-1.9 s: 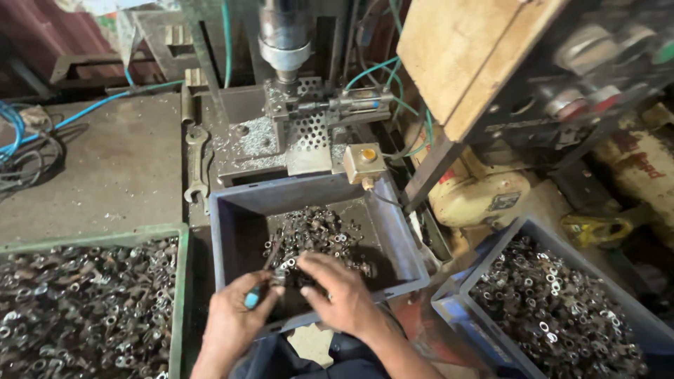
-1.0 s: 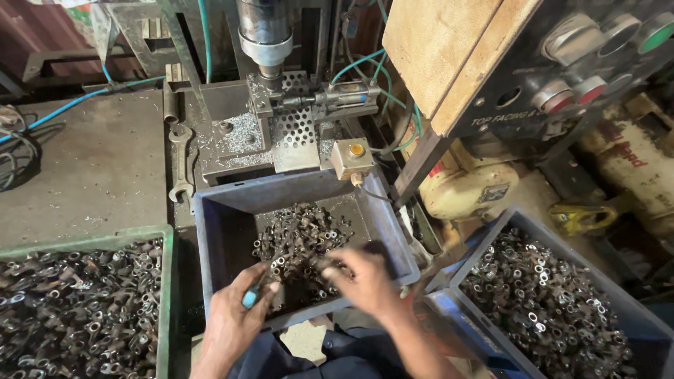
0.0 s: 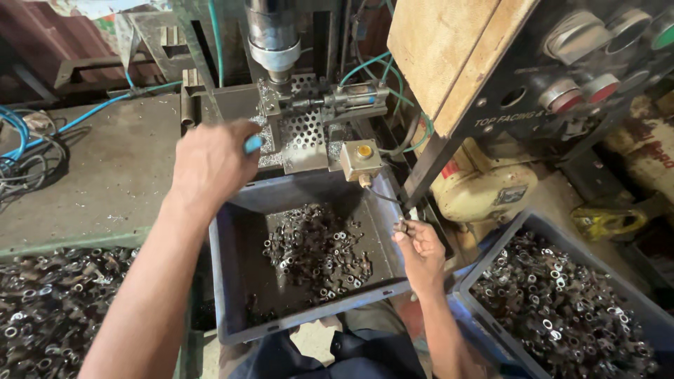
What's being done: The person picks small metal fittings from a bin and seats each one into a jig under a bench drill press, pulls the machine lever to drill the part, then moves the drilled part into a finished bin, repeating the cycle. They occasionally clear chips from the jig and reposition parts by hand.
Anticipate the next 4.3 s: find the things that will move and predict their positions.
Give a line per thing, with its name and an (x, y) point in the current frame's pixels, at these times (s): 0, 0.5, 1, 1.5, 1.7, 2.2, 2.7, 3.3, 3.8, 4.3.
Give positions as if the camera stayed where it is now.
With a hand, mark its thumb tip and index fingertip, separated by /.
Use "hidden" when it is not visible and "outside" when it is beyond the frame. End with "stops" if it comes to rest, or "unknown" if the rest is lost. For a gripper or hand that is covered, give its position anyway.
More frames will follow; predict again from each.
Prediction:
blue-handled screwdriver: (253, 140) (284, 116) (232, 173) (252, 237) (251, 241) (250, 240) (248, 220) (83, 262) (69, 256) (66, 253)
small metal eye fitting: (402, 227) (396, 226) (390, 227) (301, 123) (300, 112) (284, 103) stops
left hand: (251, 147)/(253, 133) (264, 114)/(259, 119) (250, 179)/(252, 168) (256, 236)/(255, 225) (256, 239)/(256, 226) (255, 237)/(256, 223) (252, 232)/(252, 220) (102, 282)/(98, 282) (88, 279)/(81, 271) (78, 283)/(76, 273)
right hand: (399, 236)/(403, 224) (399, 238)/(402, 229) (396, 222)/(394, 217) (314, 123)/(314, 121) (308, 111)/(309, 110) (316, 145)/(321, 124) (357, 183)/(372, 160) (381, 245)/(389, 229) stops

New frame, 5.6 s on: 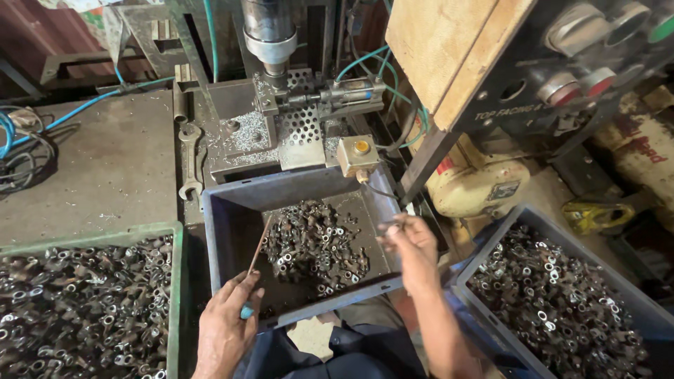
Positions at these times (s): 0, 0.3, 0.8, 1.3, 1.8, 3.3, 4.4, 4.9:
blue-handled screwdriver: (252, 270) (250, 269) (243, 267) (256, 121) (280, 109) (245, 233) (44, 266) (30, 266)
small metal eye fitting: (394, 225) (402, 220) (401, 217) (393, 221) (389, 224) (282, 100) stops
left hand: (255, 299)/(254, 275) (258, 294)/(253, 271) (254, 271)/(242, 254) (244, 128)/(251, 116) (264, 114)/(262, 110) (250, 230)/(249, 218) (90, 295)/(69, 271) (65, 301)/(49, 267)
right hand: (393, 231)/(393, 220) (396, 228)/(404, 215) (402, 226)/(406, 217) (396, 233)/(397, 224) (394, 237)/(395, 228) (317, 142)/(320, 122) (374, 250)/(381, 232) (373, 248)/(379, 232)

